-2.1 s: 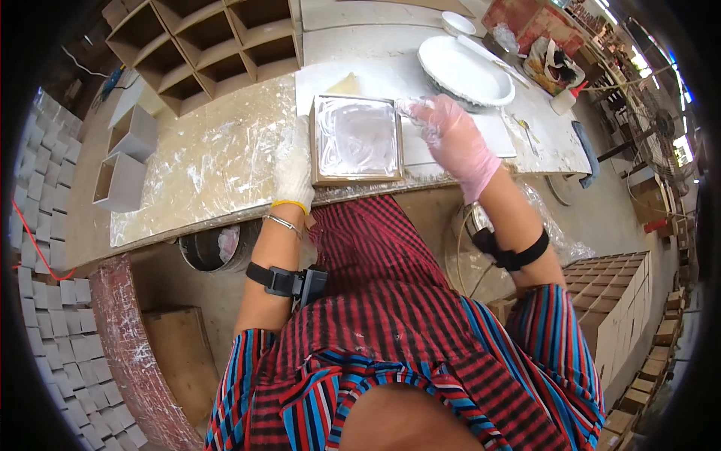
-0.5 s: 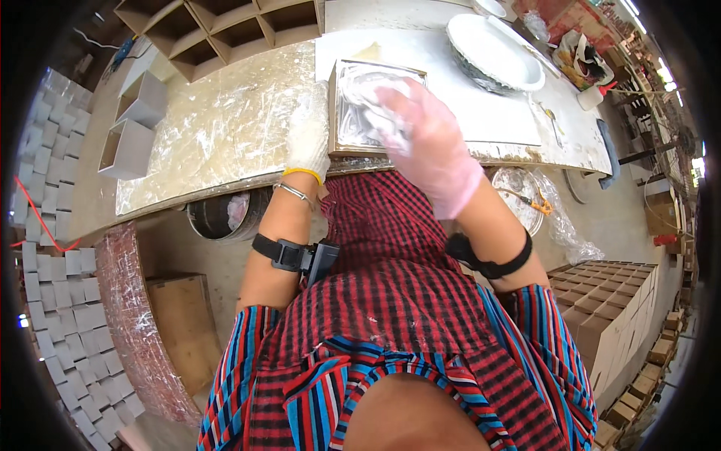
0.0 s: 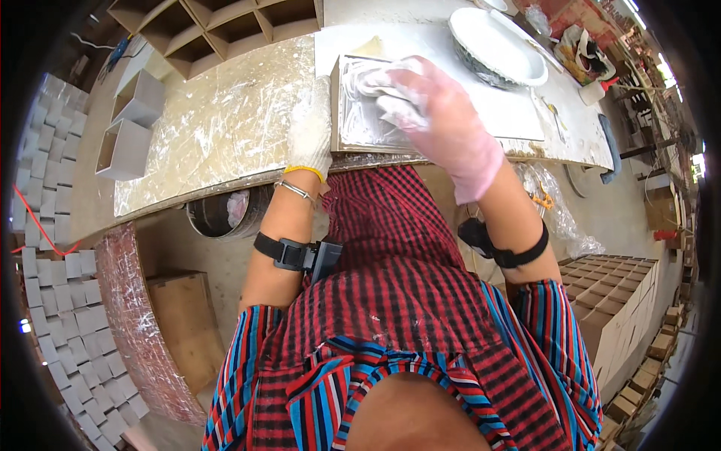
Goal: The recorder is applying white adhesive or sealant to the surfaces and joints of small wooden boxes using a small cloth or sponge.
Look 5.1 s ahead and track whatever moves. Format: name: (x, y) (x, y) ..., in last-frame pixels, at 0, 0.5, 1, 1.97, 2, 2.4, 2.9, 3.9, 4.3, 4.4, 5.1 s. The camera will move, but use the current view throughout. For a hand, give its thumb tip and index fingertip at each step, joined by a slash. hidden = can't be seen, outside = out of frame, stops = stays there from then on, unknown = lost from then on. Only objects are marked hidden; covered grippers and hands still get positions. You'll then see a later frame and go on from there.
small open wooden box: (370, 107) (368, 105) (374, 108) (374, 118) (375, 121) (375, 127) (389, 119) (374, 108) (364, 115) (360, 117) (367, 112)
white paint-soaked rag: (391, 92) (376, 112) (372, 133) (428, 132) (430, 124) (425, 153) (432, 142) (368, 60) (363, 66) (351, 67) (369, 131)
left hand: (316, 86)/(331, 85) (316, 88)/(327, 84) (315, 94)/(320, 87) (317, 98)/(318, 92) (315, 99)/(318, 92) (314, 105)/(307, 97) (330, 104)/(324, 93) (321, 90)/(326, 90) (312, 96)/(325, 93) (312, 97)/(325, 94) (310, 102)/(324, 94)
right hand: (391, 115)/(378, 88) (383, 143)/(360, 117) (372, 156)/(355, 126) (455, 149)/(434, 130) (453, 140)/(433, 118) (442, 158)/(426, 139) (446, 135)/(434, 123) (373, 73)/(383, 41) (363, 82)/(368, 45) (354, 83)/(359, 46) (376, 137)/(360, 110)

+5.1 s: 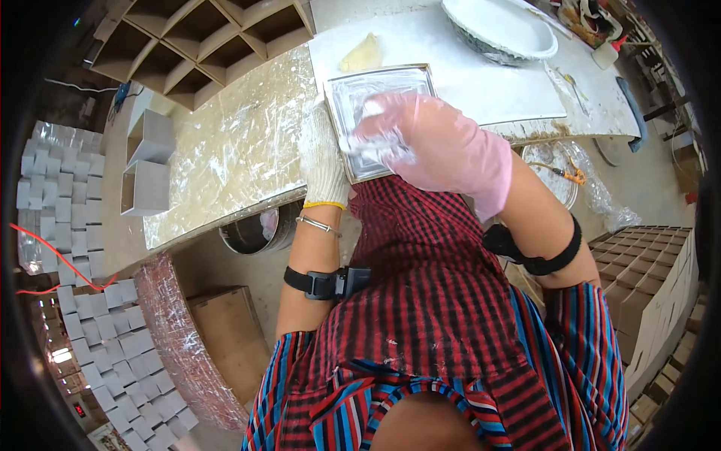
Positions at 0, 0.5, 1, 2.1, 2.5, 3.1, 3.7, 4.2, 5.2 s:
small open wooden box: (376, 115) (363, 116) (363, 113) (389, 124) (405, 115) (408, 113) (398, 112) (395, 114) (404, 98)
white paint-soaked rag: (374, 142) (371, 166) (365, 152) (446, 132) (448, 136) (463, 147) (497, 139) (477, 129) (475, 55)
left hand: (316, 116)/(330, 104) (309, 119)/(325, 104) (310, 115)/(324, 100) (321, 116)/(325, 108) (333, 101)/(333, 93) (342, 94)/(335, 92) (329, 107)/(331, 97) (324, 106)/(333, 100) (334, 92)/(334, 87)
right hand: (383, 147)/(361, 122) (391, 171)/(363, 148) (399, 167)/(364, 152) (469, 138)/(443, 131) (476, 139)/(462, 136) (488, 147)/(464, 138) (479, 135)/(477, 109) (472, 131)/(466, 104) (456, 68)/(464, 33)

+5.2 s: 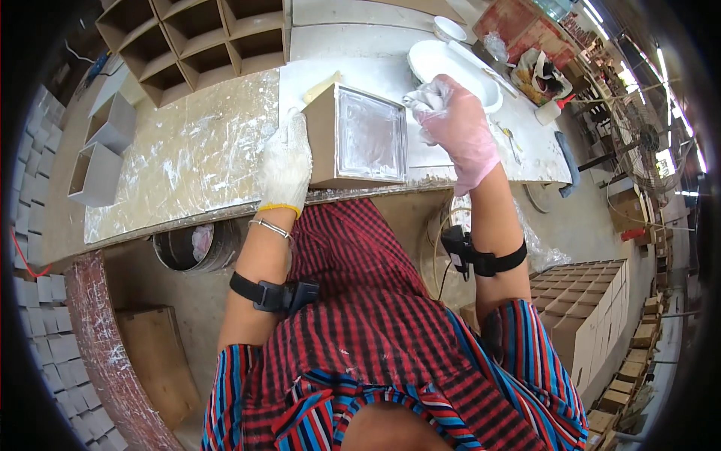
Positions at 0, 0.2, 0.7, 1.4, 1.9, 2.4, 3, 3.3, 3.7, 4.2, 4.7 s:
small open wooden box: (356, 135) (356, 134) (354, 136) (350, 140) (343, 133) (335, 144) (253, 127) (296, 113) (302, 116) (295, 123) (295, 121)
white paint-soaked rag: (426, 105) (403, 111) (424, 135) (384, 110) (369, 175) (451, 152) (416, 131) (416, 131) (416, 131) (416, 131) (356, 71)
pale yellow sponge cloth: (321, 87) (321, 87) (321, 87) (321, 87) (321, 87) (321, 87) (314, 95) (338, 93) (332, 92) (358, 106) (358, 106)
left hand: (297, 119)/(296, 115) (299, 121)/(297, 114) (294, 122)/(294, 120) (298, 123)/(297, 114) (289, 124)/(293, 126) (273, 125)/(282, 123) (230, 127)/(210, 87) (324, 150)/(334, 108) (301, 162)/(288, 109) (293, 170)/(292, 125) (305, 176)/(293, 126)
right hand: (407, 114)/(421, 85) (399, 117)/(411, 89) (417, 120)/(415, 104) (377, 109)/(377, 85) (373, 191)/(353, 179) (437, 167)/(437, 147) (318, 109)/(320, 90) (345, 85)/(339, 69) (336, 99)/(327, 85) (383, 110)/(371, 89) (365, 82)/(364, 58)

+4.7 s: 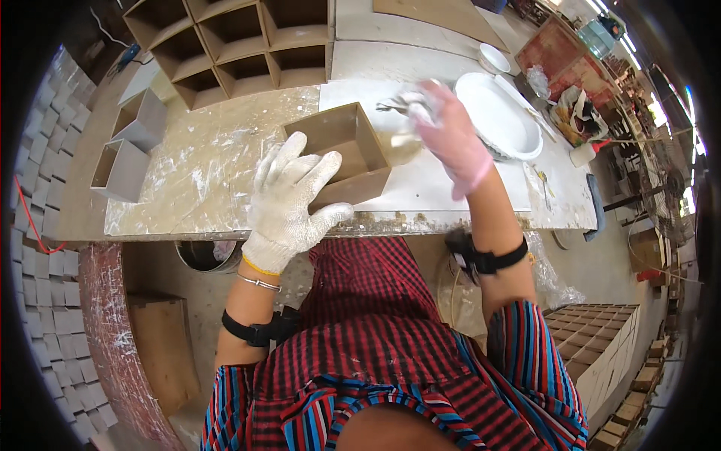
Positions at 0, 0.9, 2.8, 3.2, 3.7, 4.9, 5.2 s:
small open wooden box: (338, 154) (341, 158) (342, 157) (349, 158) (346, 154) (343, 154) (346, 168)
white paint-soaked rag: (410, 115) (373, 109) (509, 136) (532, 137) (339, 189) (333, 209) (298, 135)
left hand: (343, 212)/(336, 160) (342, 194)/(336, 159) (327, 208)/(276, 130) (340, 205)/(294, 132) (347, 199)/(298, 128) (353, 197)/(304, 126) (352, 203)/(307, 131)
right hand: (414, 117)/(414, 91) (388, 117)/(372, 97) (513, 141)/(503, 135) (531, 127)/(521, 117) (372, 193)/(348, 186) (367, 193)/(342, 193) (334, 131)/(307, 128)

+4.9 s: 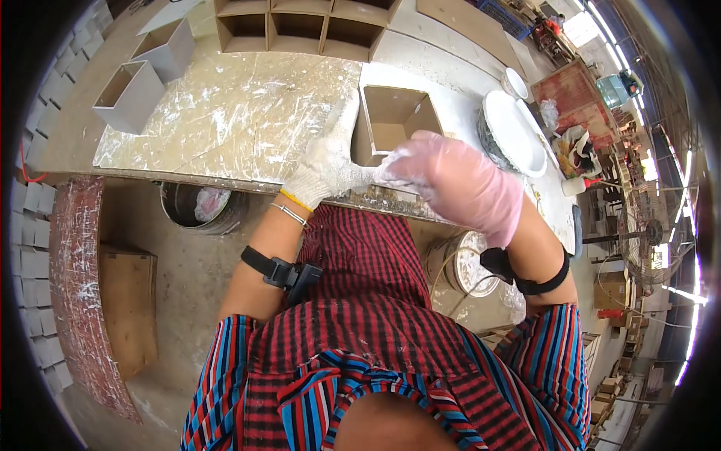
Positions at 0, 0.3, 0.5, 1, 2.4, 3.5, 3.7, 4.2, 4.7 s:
small open wooden box: (397, 126) (393, 141) (401, 132) (402, 130) (399, 131) (437, 145) (422, 141) stops
white paint-soaked rag: (394, 169) (365, 95) (393, 71) (444, 94) (427, 156) (470, 155) (476, 155) stops
pale yellow sponge cloth: (452, 138) (452, 138) (452, 138) (452, 138) (452, 138) (488, 138) (518, 133) (515, 147) (523, 160)
left hand: (383, 171)/(352, 92) (381, 177)/(351, 98) (380, 178)/(349, 97) (373, 171)/(352, 90) (373, 175)/(349, 93) (429, 129)/(418, 124) (421, 142)/(405, 137) (503, 138)/(494, 134) (509, 125)/(498, 103)
right hand: (414, 166)/(388, 162) (387, 104)/(362, 93) (417, 85)/(389, 70) (461, 102)/(439, 90) (452, 185)/(436, 163) (497, 134)/(485, 124) (530, 133)/(521, 121) (531, 149)/(550, 122) (526, 159)/(521, 136)

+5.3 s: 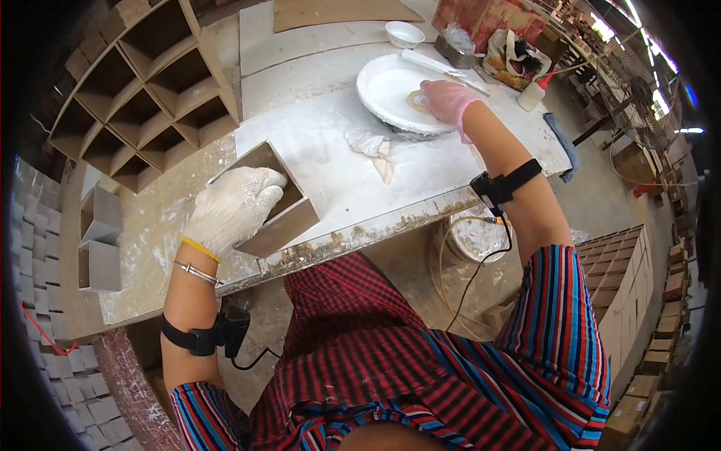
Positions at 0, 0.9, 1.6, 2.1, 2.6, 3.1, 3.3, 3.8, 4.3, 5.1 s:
small open wooden box: (270, 203) (226, 204) (236, 193) (214, 220) (218, 221) (257, 229) (239, 231) (273, 242) stops
pale yellow sponge cloth: (419, 101) (341, 149) (210, 249) (258, 184) (263, 191) (267, 135) (256, 266) (227, 206) (235, 171) (259, 172)
left hand: (272, 190)/(275, 182) (243, 204)/(229, 175) (262, 205)/(248, 195) (249, 209)/(236, 184) (263, 221)/(241, 189) (247, 234)/(248, 206) (235, 238)/(246, 206) (243, 227)/(259, 195) (234, 224)/(259, 204) (234, 228)/(255, 206)
right hand: (429, 101)/(431, 96) (338, 135)/(327, 129) (220, 236)/(218, 220) (248, 217)/(245, 186) (264, 209)/(263, 179) (257, 174)/(257, 143) (256, 252)/(241, 226) (224, 228)/(224, 197) (228, 202)/(236, 163) (252, 189)/(261, 158)

